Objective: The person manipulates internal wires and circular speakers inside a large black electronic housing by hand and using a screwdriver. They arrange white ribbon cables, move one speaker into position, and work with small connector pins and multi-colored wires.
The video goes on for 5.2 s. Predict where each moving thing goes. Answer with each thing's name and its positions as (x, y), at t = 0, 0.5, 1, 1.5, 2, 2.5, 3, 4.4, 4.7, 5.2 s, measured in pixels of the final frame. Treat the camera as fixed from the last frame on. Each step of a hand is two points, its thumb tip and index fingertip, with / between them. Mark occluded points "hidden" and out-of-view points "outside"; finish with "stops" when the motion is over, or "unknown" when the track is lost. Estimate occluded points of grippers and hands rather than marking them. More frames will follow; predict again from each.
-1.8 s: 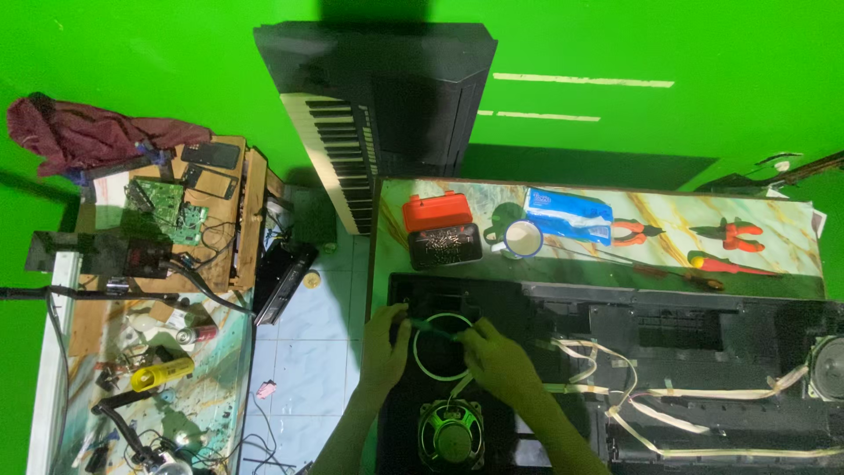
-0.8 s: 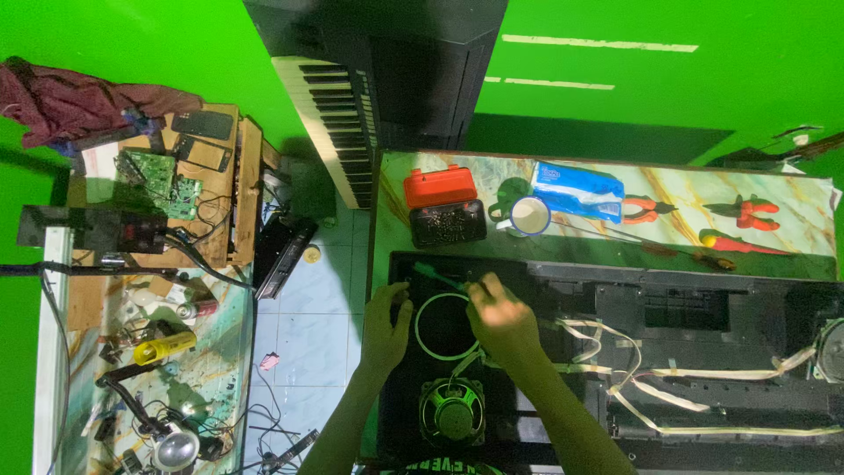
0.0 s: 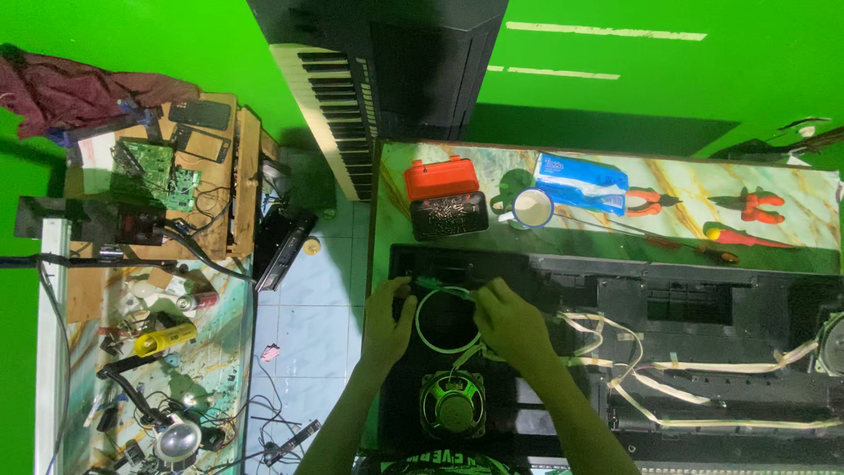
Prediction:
teal toothbrush: (452, 290) (455, 297) (499, 294) (487, 302) (478, 303) (478, 286) (475, 270) (497, 276) (456, 271) (454, 275)
right hand: (478, 312)/(480, 299) (483, 309)/(486, 297) (518, 308)/(526, 298) (504, 312)/(509, 303) (502, 315)/(503, 304) (503, 299)/(504, 285) (506, 288)/(500, 271) (524, 293)/(524, 281) (485, 290)/(484, 269) (480, 289)/(475, 262)

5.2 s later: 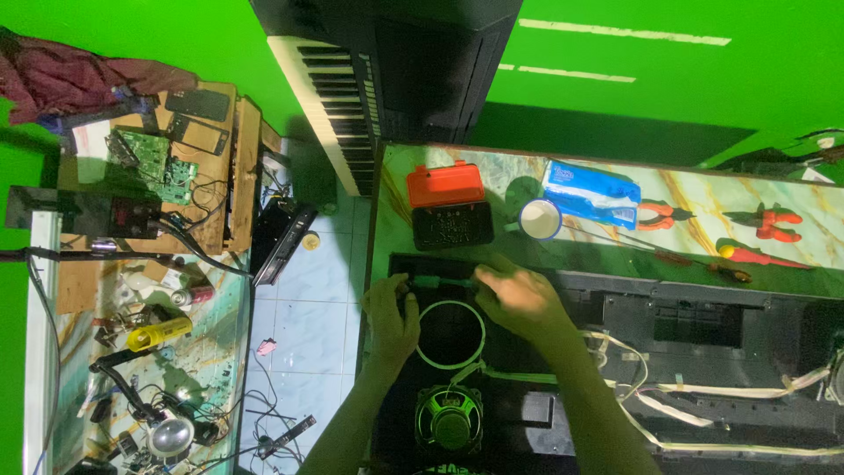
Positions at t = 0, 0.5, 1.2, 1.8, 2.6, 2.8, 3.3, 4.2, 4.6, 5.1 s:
teal toothbrush: (452, 282) (452, 279) (432, 298) (424, 300) (421, 301) (429, 324) (433, 326) (450, 320) (459, 310) (484, 306)
left hand: (411, 294)/(408, 275) (422, 295)/(422, 281) (413, 290)/(416, 270) (416, 296)/(412, 266) (410, 298)/(413, 277) (400, 294)/(411, 278) (414, 299)/(420, 274) (419, 305)/(421, 287) stops
right hand: (479, 298)/(474, 270) (473, 282)/(467, 264) (444, 309)/(442, 298) (437, 311)/(433, 295) (435, 327)/(420, 309) (447, 351)/(432, 333) (436, 356)/(430, 341) (480, 318)/(474, 302) (468, 322)/(473, 310) (500, 307)/(509, 299)

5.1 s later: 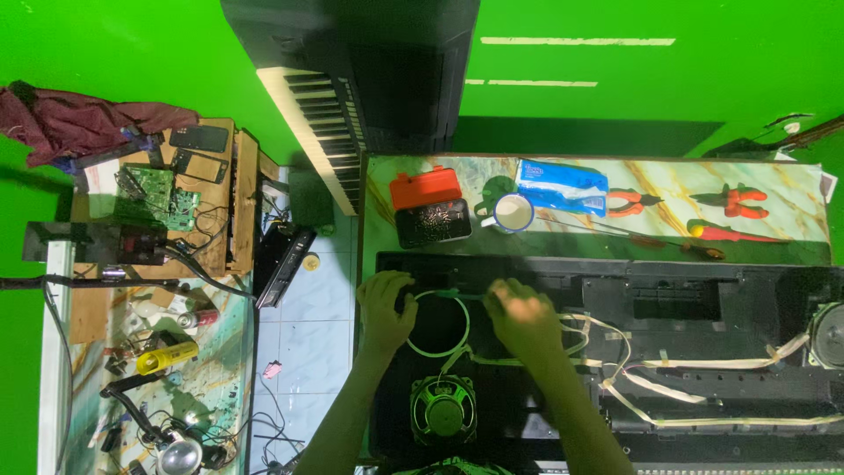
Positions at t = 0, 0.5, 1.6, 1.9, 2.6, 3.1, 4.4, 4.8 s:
left hand: (409, 297)/(410, 281) (407, 296)/(409, 282) (434, 286)/(434, 274) stops
right hand: (488, 296)/(496, 289) (493, 303)/(504, 302) (477, 340)/(483, 313) (484, 348)/(482, 329) (467, 333)/(466, 316) (480, 333)/(485, 320) (471, 329)/(473, 307) (485, 333)/(487, 311)

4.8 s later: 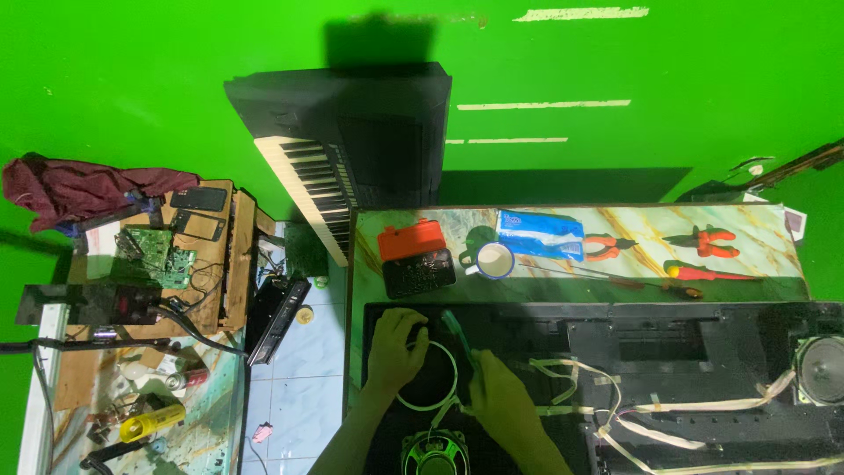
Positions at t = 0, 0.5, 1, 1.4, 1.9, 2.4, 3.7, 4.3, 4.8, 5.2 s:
teal toothbrush: (464, 343) (471, 359) (462, 371) (455, 370) (450, 367) (454, 353) (455, 339) (452, 338) (445, 345) (447, 347)
left hand: (425, 331)/(423, 320) (424, 333)/(422, 322) (424, 334)/(422, 323) (425, 336)/(424, 325) (424, 335)/(423, 326) (426, 336)/(424, 325) (437, 344)/(442, 324) (440, 345)/(445, 325) (439, 351)/(440, 320) (433, 341)/(434, 320)
right hand: (474, 380)/(476, 357) (486, 401)/(484, 370) (475, 408)/(474, 383) (464, 412)/(467, 384) (455, 423)/(459, 387) (463, 405)/(465, 369) (464, 360)/(466, 348) (478, 359)/(474, 369) (466, 364)/(461, 355) (454, 345)/(460, 336)

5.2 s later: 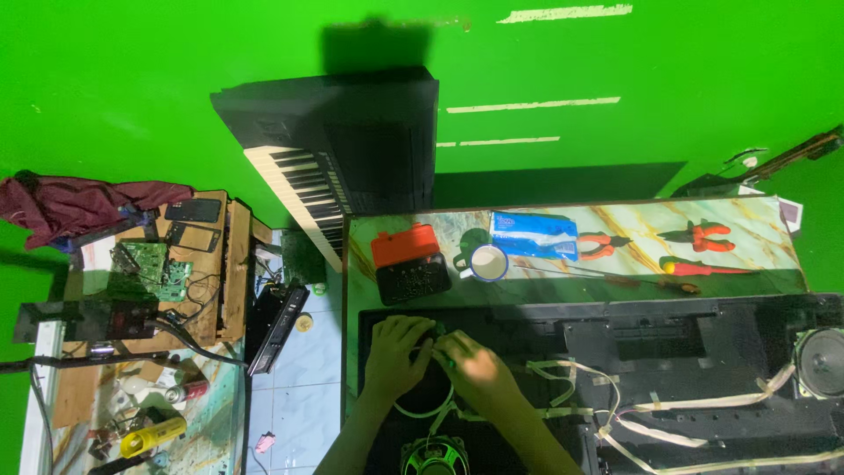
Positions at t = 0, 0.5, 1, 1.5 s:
teal toothbrush: (444, 347) (438, 346) (454, 342) (457, 362)
right hand: (451, 345)/(458, 335) (445, 369)/(444, 353) (471, 353)/(447, 340) (475, 382)/(466, 366)

